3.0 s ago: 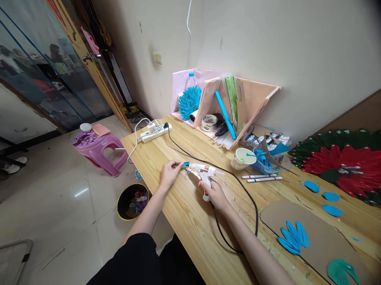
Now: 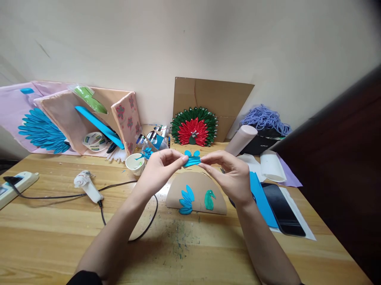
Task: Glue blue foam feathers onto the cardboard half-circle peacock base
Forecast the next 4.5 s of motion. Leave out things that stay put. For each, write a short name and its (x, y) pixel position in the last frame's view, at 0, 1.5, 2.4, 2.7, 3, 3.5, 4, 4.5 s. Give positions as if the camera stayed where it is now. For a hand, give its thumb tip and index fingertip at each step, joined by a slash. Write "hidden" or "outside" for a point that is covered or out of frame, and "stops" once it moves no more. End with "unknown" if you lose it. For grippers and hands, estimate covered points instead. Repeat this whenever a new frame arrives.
left hand: (189, 158)/(187, 164) (193, 160)/(192, 167) (195, 163)/(191, 171) (196, 164)/(192, 169) (196, 165)/(193, 171) (194, 161)/(192, 168) (188, 160)/(184, 165) (199, 167)/(193, 172)

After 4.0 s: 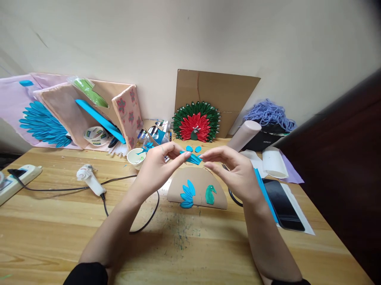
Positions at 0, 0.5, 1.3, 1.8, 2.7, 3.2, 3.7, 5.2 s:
blue foam feather: (195, 159) (195, 154) (198, 152) (196, 149) (197, 147) (197, 149) (191, 151) (192, 152)
left hand: (190, 154)/(186, 160) (201, 161)/(195, 167) (197, 157)/(197, 161) (196, 154)/(195, 157) (197, 155)/(196, 158) (199, 156)/(197, 157) (192, 150)/(191, 155) (195, 152)/(193, 157)
right hand: (204, 164)/(204, 158) (201, 157)/(201, 160) (203, 156)/(203, 154) (208, 160)/(207, 156) (206, 161)/(206, 157) stops

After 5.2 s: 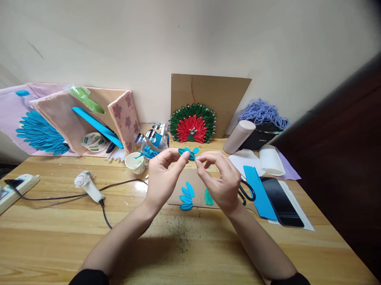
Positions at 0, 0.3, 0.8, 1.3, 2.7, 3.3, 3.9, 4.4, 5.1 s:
blue foam feather: (187, 154) (186, 154) (191, 159) (187, 161) (191, 171) (193, 175) (193, 178) (194, 183) (194, 186)
green foam peacock body: (208, 198) (208, 198) (208, 198) (208, 198) (197, 197) stops
left hand: (189, 154)/(188, 160) (187, 153)/(189, 156) (186, 158)/(186, 153) (186, 155)/(186, 154) (193, 165)/(191, 169) (196, 168)/(194, 171) (195, 172)/(193, 176) (196, 176)/(195, 178) (197, 180)/(197, 181)
right hand: (199, 163)/(198, 163) (198, 162)/(197, 159) (194, 160)/(192, 167) (192, 161)/(192, 166) (196, 206)/(195, 193) stops

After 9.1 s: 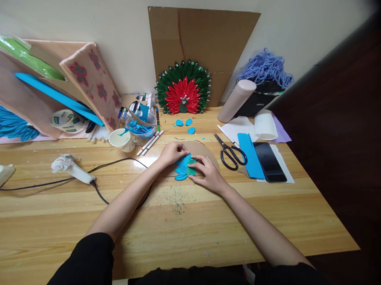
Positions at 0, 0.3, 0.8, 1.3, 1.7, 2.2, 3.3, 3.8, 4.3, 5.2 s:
white hot glue gun: (67, 166) (67, 166) (67, 166) (67, 166) (67, 166) (67, 166) (67, 166) (67, 166) (74, 170) (232, 165)
green foam peacock body: (192, 168) (192, 168) (192, 168) (191, 168) (191, 168) (191, 167) (216, 151) stops
left hand: (189, 153)/(187, 154) (190, 152)/(187, 153) (190, 153)/(187, 154) (186, 148)/(184, 150) (186, 146)/(185, 151) (189, 154)/(185, 153) (187, 147)/(185, 152) (125, 172)/(130, 181) unknown
right hand: (191, 176)/(188, 167) (191, 177)/(188, 167) (191, 176)/(188, 166) (191, 176)/(188, 168) (190, 176)/(188, 168) (190, 177)/(188, 168) (216, 156)/(218, 146) (189, 165)/(185, 162) (68, 187)/(75, 180) (227, 175)/(219, 168)

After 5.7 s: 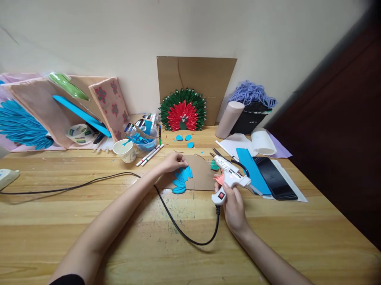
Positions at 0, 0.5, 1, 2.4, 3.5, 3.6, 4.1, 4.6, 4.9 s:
white hot glue gun: (230, 175) (226, 175) (226, 176) (215, 180) (214, 179) (215, 179) (140, 184) (32, 194) outside
blue foam feather: (188, 172) (188, 163) (184, 156) (189, 159) (188, 160) (188, 161) (114, 167) outside (29, 205)
left hand: (189, 165)/(186, 166) (187, 158)/(185, 158) (181, 151)/(183, 152) (184, 157)/(183, 157) (185, 158)/(184, 159) (185, 158)/(184, 159) (99, 170)/(104, 169) outside outside
right hand: (222, 182)/(216, 178) (220, 183)/(214, 184) (221, 184)/(214, 185) (211, 189)/(205, 192) (211, 188)/(206, 191) (211, 188)/(207, 194) (156, 189)/(146, 196) (41, 203)/(53, 196) (71, 216)/(70, 200)

